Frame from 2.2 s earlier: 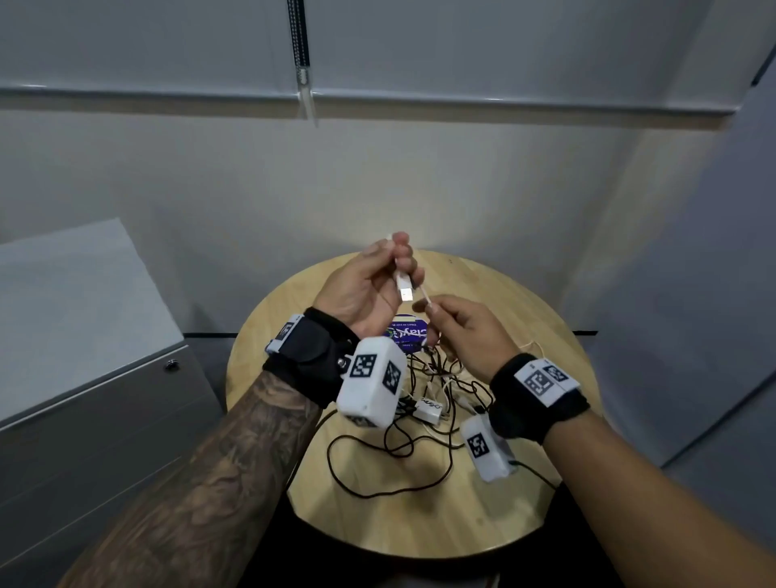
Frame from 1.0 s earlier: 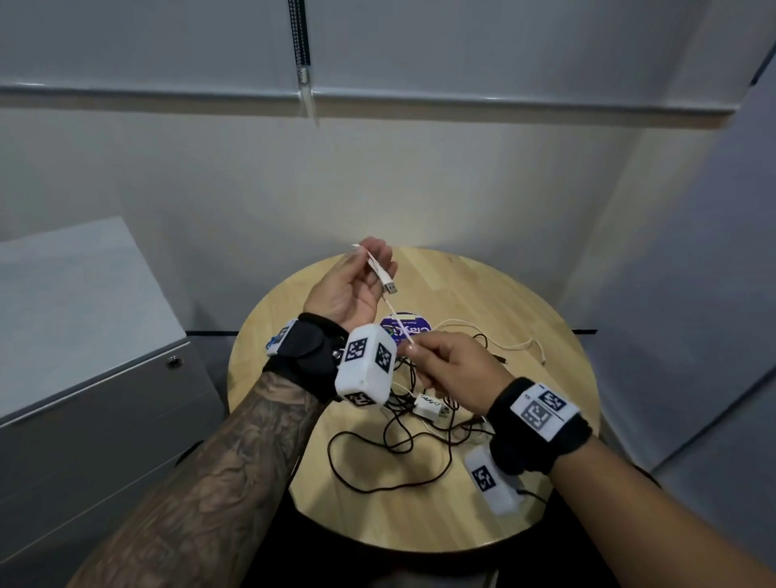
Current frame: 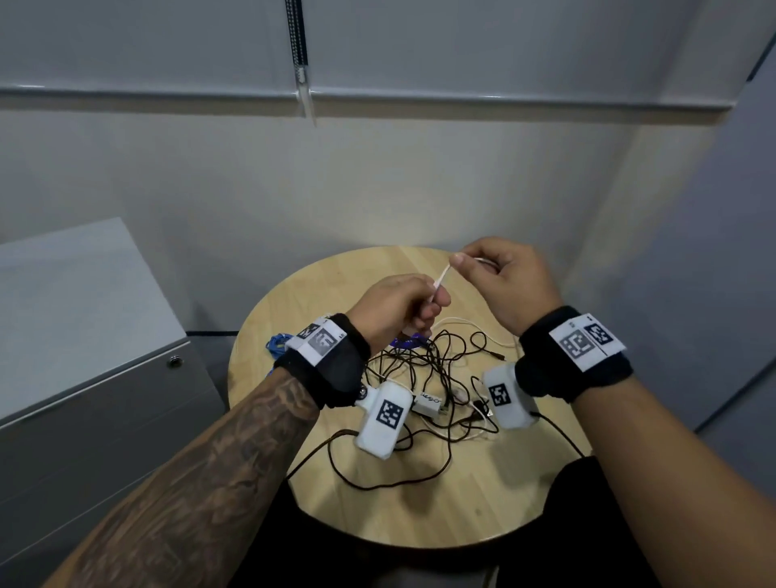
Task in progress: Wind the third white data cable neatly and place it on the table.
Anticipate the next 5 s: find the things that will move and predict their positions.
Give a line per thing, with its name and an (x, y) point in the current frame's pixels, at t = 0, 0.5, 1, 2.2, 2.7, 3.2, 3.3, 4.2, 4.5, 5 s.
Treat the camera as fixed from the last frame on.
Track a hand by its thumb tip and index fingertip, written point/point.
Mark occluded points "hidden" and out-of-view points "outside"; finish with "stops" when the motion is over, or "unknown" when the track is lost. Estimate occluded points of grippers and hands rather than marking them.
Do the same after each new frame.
white data cable: (436, 286) (371, 292) (427, 318) (409, 368) (405, 381) (409, 380) (411, 384) (409, 381) (411, 384) (419, 390)
left hand: (427, 288)/(445, 301) (353, 257)/(368, 255) (423, 310)/(439, 333) (416, 352)/(409, 368) (414, 362)/(422, 377) (399, 356)/(404, 371) (403, 364)/(409, 376) (402, 368)/(401, 370) (414, 371)/(411, 372) (412, 373)/(407, 377)
right hand: (454, 255)/(457, 266) (402, 348)/(402, 363) (446, 290)/(443, 297) (425, 350)/(416, 348) (423, 382)/(422, 378) (427, 370)/(422, 370) (429, 373)/(421, 369) (406, 396)/(404, 360) (409, 383)/(409, 365) (417, 377)/(420, 371)

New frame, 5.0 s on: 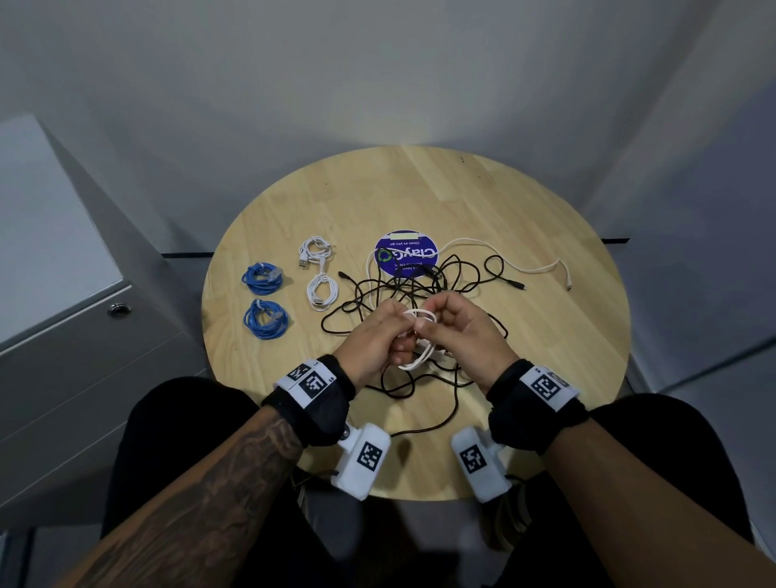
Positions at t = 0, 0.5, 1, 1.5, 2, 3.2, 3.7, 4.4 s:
white data cable: (420, 338) (418, 343) (426, 339) (431, 334) (411, 332) stops
left hand: (411, 316)/(405, 323) (412, 312)/(410, 325) (424, 321)/(427, 328) (431, 323)/(439, 326) (409, 312)/(421, 313) (402, 311)/(409, 306) (404, 311)/(406, 308) (398, 307)/(400, 299)
right hand: (417, 323)/(422, 316) (422, 308)/(417, 301) (447, 292)/(438, 286) (465, 275)/(450, 288) (426, 314)/(419, 318) (404, 344)/(400, 333) (409, 326)/(412, 330) (416, 326)/(410, 301)

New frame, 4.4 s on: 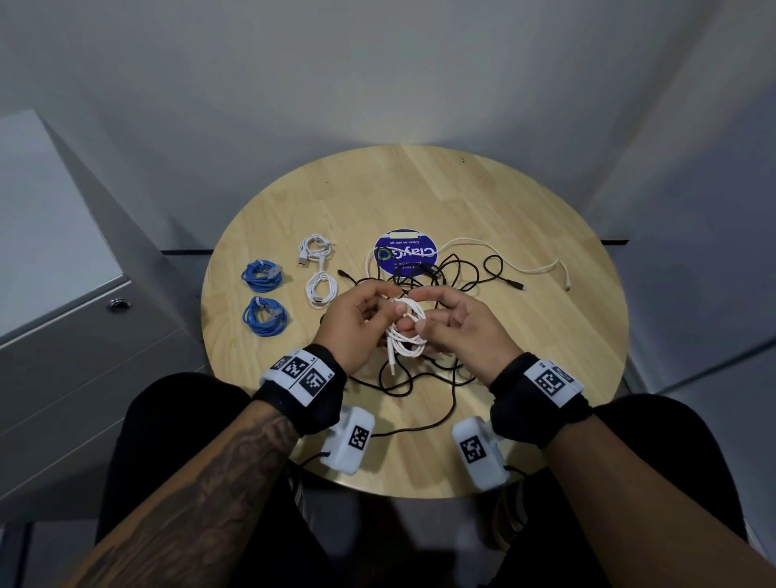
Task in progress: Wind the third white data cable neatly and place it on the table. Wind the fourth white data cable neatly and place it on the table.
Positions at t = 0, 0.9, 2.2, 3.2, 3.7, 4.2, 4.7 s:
white data cable: (406, 329) (336, 346) (314, 377) stops
off-white data cable: (498, 253) (498, 253) (474, 246) (455, 132) (379, 63) (455, 165) (377, 127)
tangle of black cables with white adapter: (422, 313) (422, 313) (422, 313) (456, 325) (430, 333) (437, 389) (437, 389)
left hand: (399, 305)/(400, 297) (320, 326)/(325, 326) (468, 228)/(462, 246) (471, 214)/(472, 222) (378, 37)/(399, 63) (440, 191)/(422, 175) (340, 82)/(363, 112)
right hand: (416, 324)/(410, 299) (458, 327)/(455, 322) (454, 257)/(461, 229) (472, 67)/(463, 53) (419, 296)/(418, 299) (506, 115)/(500, 135) (387, 282)/(404, 288)

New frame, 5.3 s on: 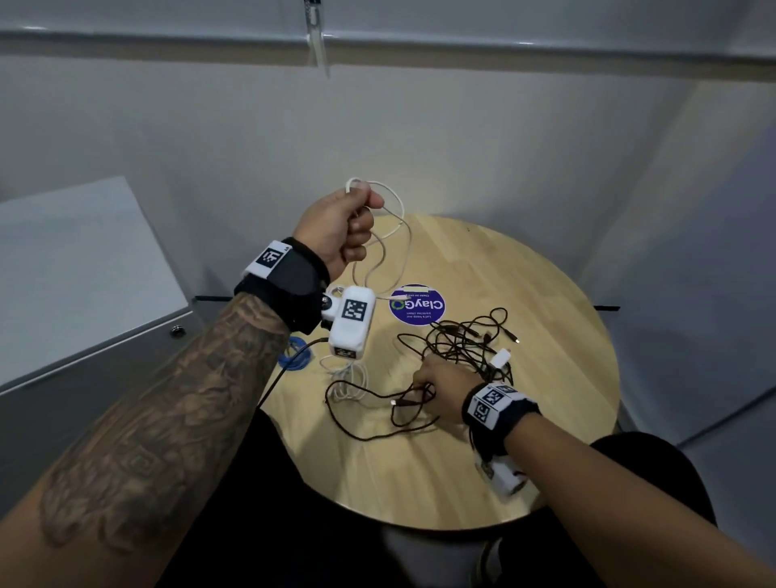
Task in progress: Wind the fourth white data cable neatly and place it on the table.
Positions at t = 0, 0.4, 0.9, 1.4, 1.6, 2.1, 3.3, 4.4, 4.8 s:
off-white data cable: (382, 224) (393, 234) (450, 258) (448, 343) (430, 312) (436, 280) (435, 278) (428, 285) (401, 312)
tangle of black cables with white adapter: (458, 358) (482, 347) (498, 326) stops
left hand: (364, 184)/(374, 205) (382, 200)/(391, 222) (435, 244)/(448, 259) (429, 216)/(441, 221) (406, 230)/(420, 230) (428, 256)/(440, 264) (426, 284)/(445, 293) (425, 268)/(432, 277) (385, 269)/(401, 276)
right hand: (427, 401)/(420, 397) (484, 397)/(467, 383) (485, 226)/(476, 216) (443, 258)/(430, 269) (424, 300)/(408, 298) (451, 281)/(443, 285) (459, 258)/(449, 259) (459, 274)/(451, 284) (417, 350)/(440, 370)

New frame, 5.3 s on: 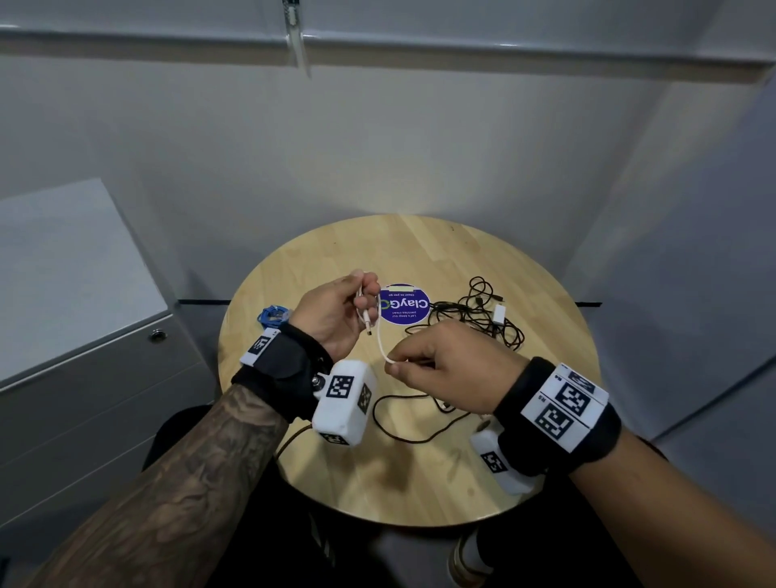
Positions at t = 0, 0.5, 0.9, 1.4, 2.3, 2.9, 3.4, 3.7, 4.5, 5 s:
off-white data cable: (372, 318) (382, 321) (382, 325) (381, 332) (394, 338) (390, 319) (390, 315) (387, 320) (376, 322) (360, 333)
left hand: (360, 273)/(374, 279) (376, 281)/(392, 289) (380, 287)/(396, 293) (378, 295)/(392, 299) (407, 311)/(422, 336) (383, 297)/(397, 304) (381, 286)/(396, 293) (387, 290)/(389, 314) (366, 284)/(363, 308) (358, 311)/(370, 315)
right hand: (391, 363)/(415, 380) (392, 364)/(424, 380) (393, 369)/(419, 385) (392, 376)/(430, 394) (415, 312)/(423, 322) (411, 324)/(410, 356) (400, 319)/(401, 337) (408, 306)/(392, 325) (407, 303)/(405, 321) (379, 382)/(379, 387)

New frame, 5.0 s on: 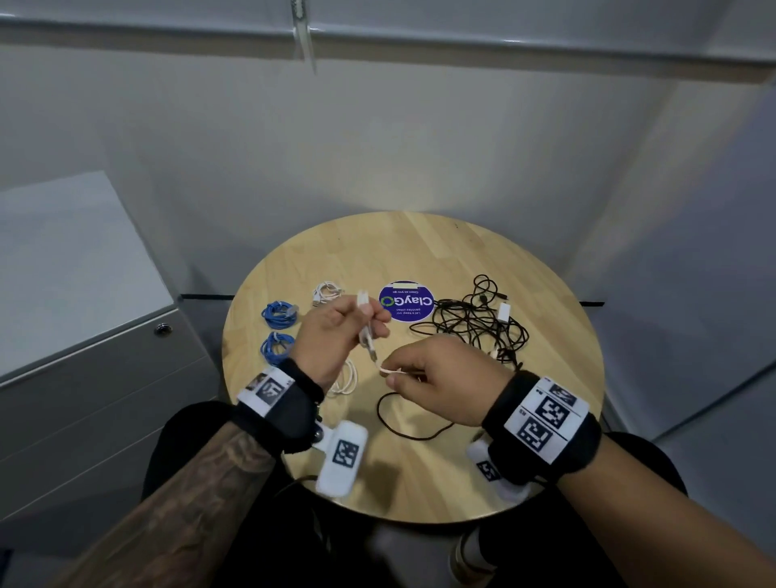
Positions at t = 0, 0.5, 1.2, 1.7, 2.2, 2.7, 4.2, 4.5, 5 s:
off-white data cable: (367, 330) (359, 328) (384, 337) (404, 341) (385, 349) (390, 369) (405, 372) (408, 382) (409, 383)
left hand: (366, 307)/(377, 311) (355, 299)/(369, 300) (381, 297)/(373, 325) (391, 310)/(405, 335) (371, 323)/(369, 340) (379, 342)/(377, 361) (409, 365)/(414, 364) (415, 371)/(408, 374) (423, 382)/(406, 385)
right hand: (387, 379)/(386, 383) (389, 369)/(379, 370) (412, 321)/(398, 322) (408, 339)/(419, 348) (420, 356)/(411, 353) (415, 361)/(409, 355) (412, 347)/(408, 362) (412, 354)/(413, 360) (416, 369)/(420, 352)

